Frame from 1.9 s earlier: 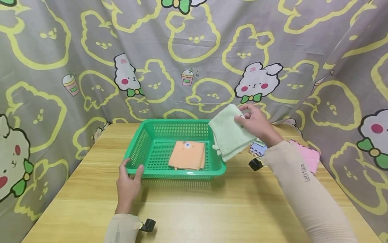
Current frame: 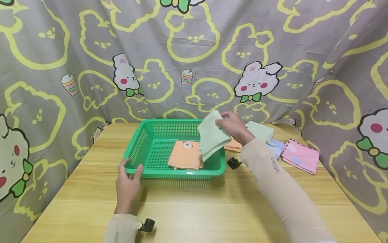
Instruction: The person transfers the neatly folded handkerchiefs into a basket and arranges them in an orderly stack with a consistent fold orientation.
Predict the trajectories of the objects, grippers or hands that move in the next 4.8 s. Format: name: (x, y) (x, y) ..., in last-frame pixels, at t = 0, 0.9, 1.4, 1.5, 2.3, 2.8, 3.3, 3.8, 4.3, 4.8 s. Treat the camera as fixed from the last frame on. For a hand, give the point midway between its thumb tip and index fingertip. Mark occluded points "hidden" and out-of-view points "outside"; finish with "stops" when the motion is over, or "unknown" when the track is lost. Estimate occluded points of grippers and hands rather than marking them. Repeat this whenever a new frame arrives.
light green folded handkerchief: (212, 135) (203, 139) (198, 140) (197, 140) (190, 144) (184, 145) (188, 151) stops
right hand: (218, 119) (208, 123) (203, 126) (202, 127) (194, 130) (189, 132) (192, 143) (198, 143) stops

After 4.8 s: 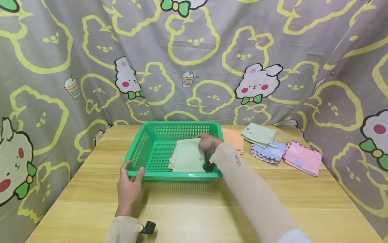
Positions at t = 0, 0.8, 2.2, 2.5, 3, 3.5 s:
right hand: (197, 146) (198, 145) (197, 142) (197, 142) (199, 138) (205, 132)

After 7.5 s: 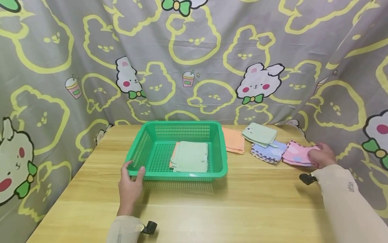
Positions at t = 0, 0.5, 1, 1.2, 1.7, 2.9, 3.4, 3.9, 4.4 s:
pink patterned folded handkerchief: hidden (299, 151) (300, 148) (301, 147) (300, 142) (290, 134) (283, 131) (275, 129) (266, 128)

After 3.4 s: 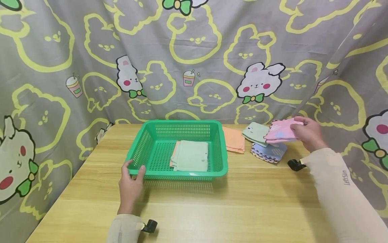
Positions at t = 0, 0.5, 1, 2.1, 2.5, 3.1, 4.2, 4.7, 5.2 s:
pink patterned folded handkerchief: (283, 131) (275, 129) (266, 127) (250, 126) (244, 126) (234, 126) (222, 128) (218, 128) (208, 132)
right hand: (293, 122) (285, 119) (277, 118) (259, 116) (253, 116) (242, 115) (226, 118) (222, 118) (212, 122)

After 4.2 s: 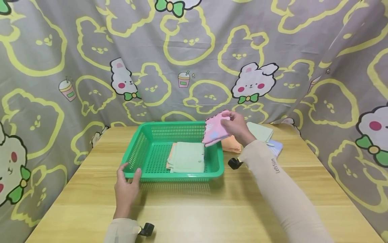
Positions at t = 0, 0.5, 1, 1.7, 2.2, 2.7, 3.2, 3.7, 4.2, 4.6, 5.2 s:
pink patterned folded handkerchief: (217, 129) (213, 129) (204, 133) (191, 137) (189, 140) (181, 139) (181, 152) (184, 153) stops
right hand: (221, 118) (218, 119) (208, 122) (195, 128) (191, 130) (184, 129) (185, 145) (196, 151) (197, 153) (198, 149) (190, 137)

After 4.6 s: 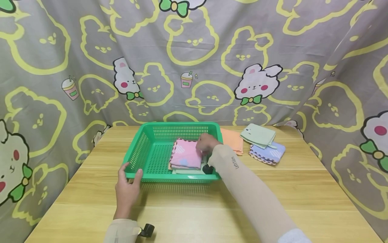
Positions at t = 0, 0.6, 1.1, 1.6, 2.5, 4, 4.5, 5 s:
left hand: (133, 166) (132, 166) (128, 165) (123, 164) (154, 177) stops
right hand: (200, 150) (193, 138) (216, 122) (253, 127) unknown

